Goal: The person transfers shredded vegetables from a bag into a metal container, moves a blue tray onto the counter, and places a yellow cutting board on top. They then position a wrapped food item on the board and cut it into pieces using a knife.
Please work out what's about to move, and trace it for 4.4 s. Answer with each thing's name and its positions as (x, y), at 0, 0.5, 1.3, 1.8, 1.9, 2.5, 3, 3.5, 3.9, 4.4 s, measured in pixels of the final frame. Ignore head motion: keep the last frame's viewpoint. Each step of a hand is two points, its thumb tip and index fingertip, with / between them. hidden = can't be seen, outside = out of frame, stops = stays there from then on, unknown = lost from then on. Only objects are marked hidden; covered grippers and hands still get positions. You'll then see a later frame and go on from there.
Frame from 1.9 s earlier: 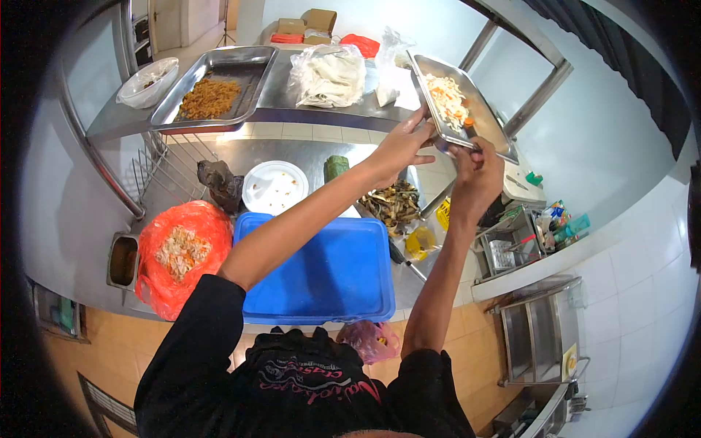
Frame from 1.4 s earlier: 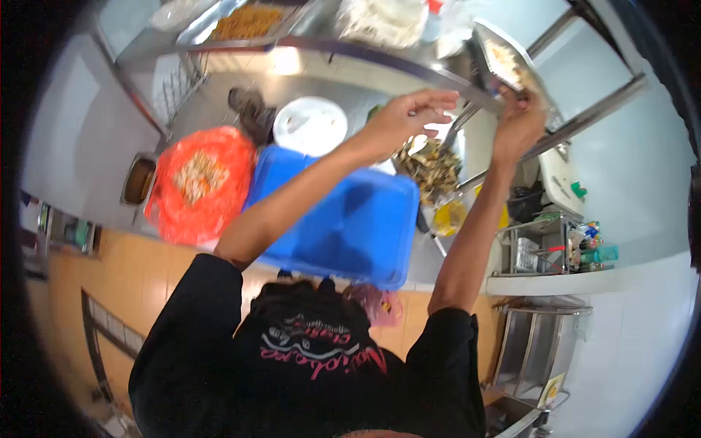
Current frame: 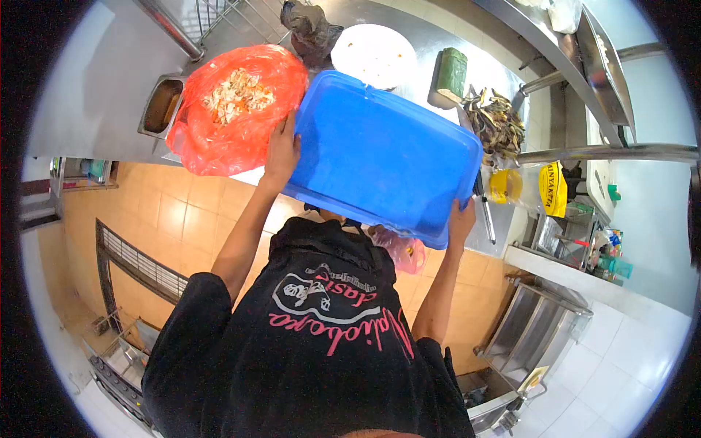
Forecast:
blue plastic tray: (380, 157) (378, 151) (220, 148) (216, 131) (218, 135) (226, 139) (232, 128) (241, 113) (234, 115) (221, 113)
small black plastic bag: (311, 33) (311, 33) (311, 33) (311, 33) (311, 33) (305, 26) (320, 5) (327, 6) stops
left hand: (296, 132)/(292, 106) (284, 127)/(279, 100) (162, 221)/(152, 210) (182, 209)/(172, 206) (182, 214)/(173, 210) (169, 219)/(158, 210) (170, 205)/(160, 195) (177, 186)/(168, 179) (162, 172)/(156, 162) (149, 117)/(144, 105)
right hand: (456, 198)/(467, 192) (473, 193)/(480, 187) (321, 72)/(322, 54) (302, 68)/(312, 44) (304, 68)/(315, 45) (303, 45)/(331, 27) outside outside/(332, 9) (333, 63)/(336, 72) (308, 116)/(312, 115)

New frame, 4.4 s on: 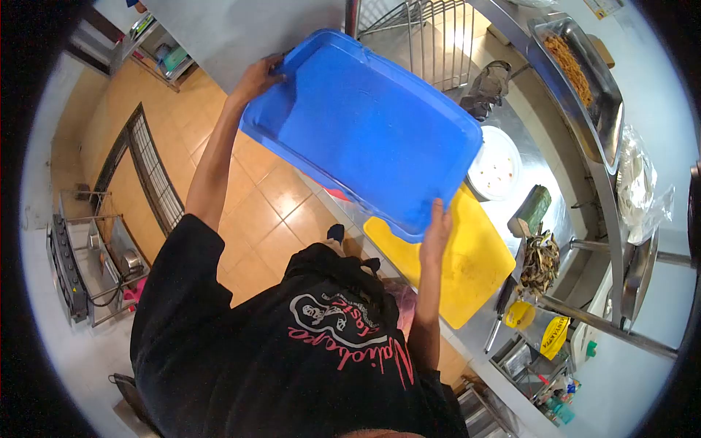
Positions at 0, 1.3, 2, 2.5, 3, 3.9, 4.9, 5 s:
black-handled kitchen knife: (514, 276) (514, 276) (514, 276) (516, 274) (512, 282) (499, 277) (479, 279) (476, 278)
green banana-leaf-wrapped block: (529, 211) (529, 211) (529, 211) (529, 211) (537, 207) (479, 241) (475, 246) (475, 247)
left hand: (284, 74)/(286, 57) (464, 173)/(475, 163) (464, 241)/(471, 236) (504, 231)/(511, 225) (537, 228)/(542, 194) (469, 262)/(482, 231) (459, 253)/(478, 230) (458, 252)/(478, 231)
right hand: (440, 198)/(436, 193) (462, 240)/(465, 229) (504, 292)/(516, 289) (504, 292)/(516, 287) (497, 298)/(509, 296) (490, 292)/(487, 291) (472, 300)/(474, 293) (470, 298)/(473, 289)

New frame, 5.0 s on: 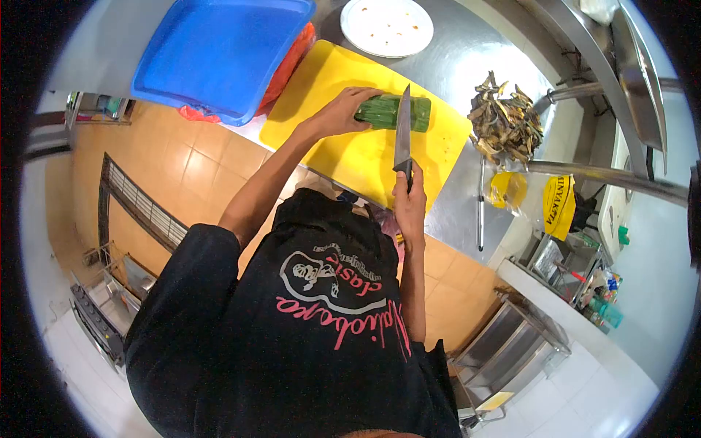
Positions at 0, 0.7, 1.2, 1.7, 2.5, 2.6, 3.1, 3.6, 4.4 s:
black-handled kitchen knife: (403, 146) (389, 136) (386, 129) (386, 127) (388, 132) (388, 132) (389, 128) (390, 118) (424, 125)
right hand: (401, 171)/(409, 162) (386, 167)/(399, 141) (378, 160)/(395, 134) (375, 159)/(395, 135) (380, 164)/(397, 140) (380, 164)/(395, 142) (379, 160)/(397, 133) (383, 147)/(399, 120) (410, 150)/(430, 128)

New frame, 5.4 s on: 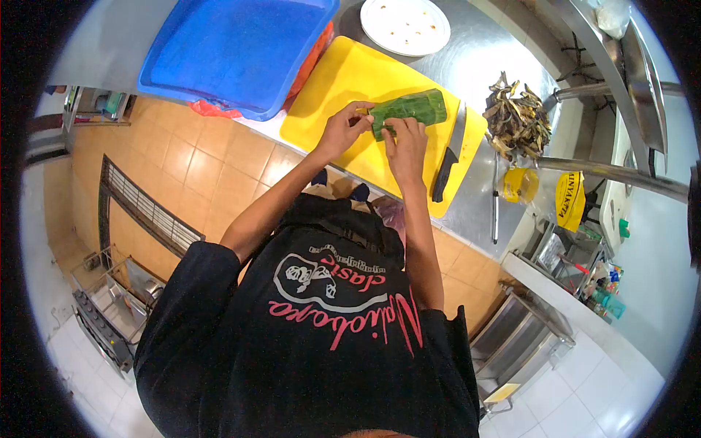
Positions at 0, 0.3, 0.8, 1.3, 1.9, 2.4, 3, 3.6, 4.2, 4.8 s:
green banana-leaf-wrapped block: (407, 113) (407, 112) (406, 112) (406, 112) (414, 111) (399, 112) (393, 114) stops
left hand: (372, 122)/(372, 105) (365, 118)/(378, 107) (375, 115)/(375, 110) (381, 121)/(383, 110) (396, 131)/(403, 102) (379, 129)/(387, 92) stops
right hand: (388, 129)/(390, 121) (388, 127)/(390, 120) (384, 125)/(389, 120) (398, 115)/(401, 113) (461, 131)/(464, 134) (492, 121)/(490, 118) (422, 119)/(428, 112) (418, 123)/(425, 122) (422, 124)/(420, 115) (410, 120)/(411, 114)

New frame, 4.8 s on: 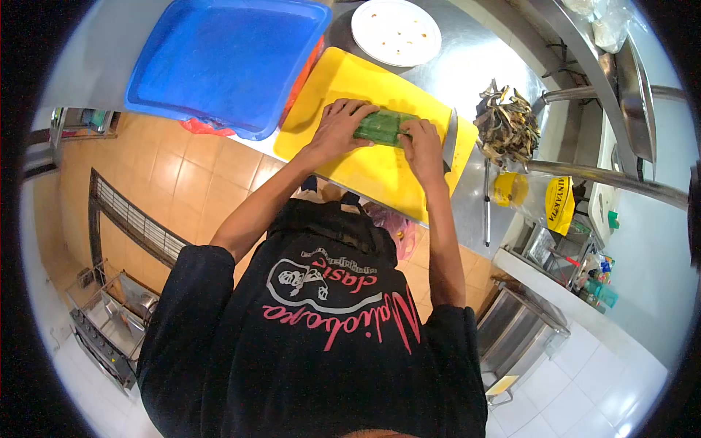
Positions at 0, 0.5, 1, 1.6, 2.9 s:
black-handled kitchen knife: (448, 157) (445, 160) (438, 164) (420, 171) (434, 184)
left hand: (370, 142)/(377, 107) (374, 141)/(382, 104) (375, 135)/(380, 97) (374, 135)/(379, 98) (389, 138)/(398, 105)
right hand: (405, 134)/(405, 128) (443, 152)/(457, 148) (443, 170)/(445, 159) (427, 171)/(426, 159) (443, 183)/(441, 175)

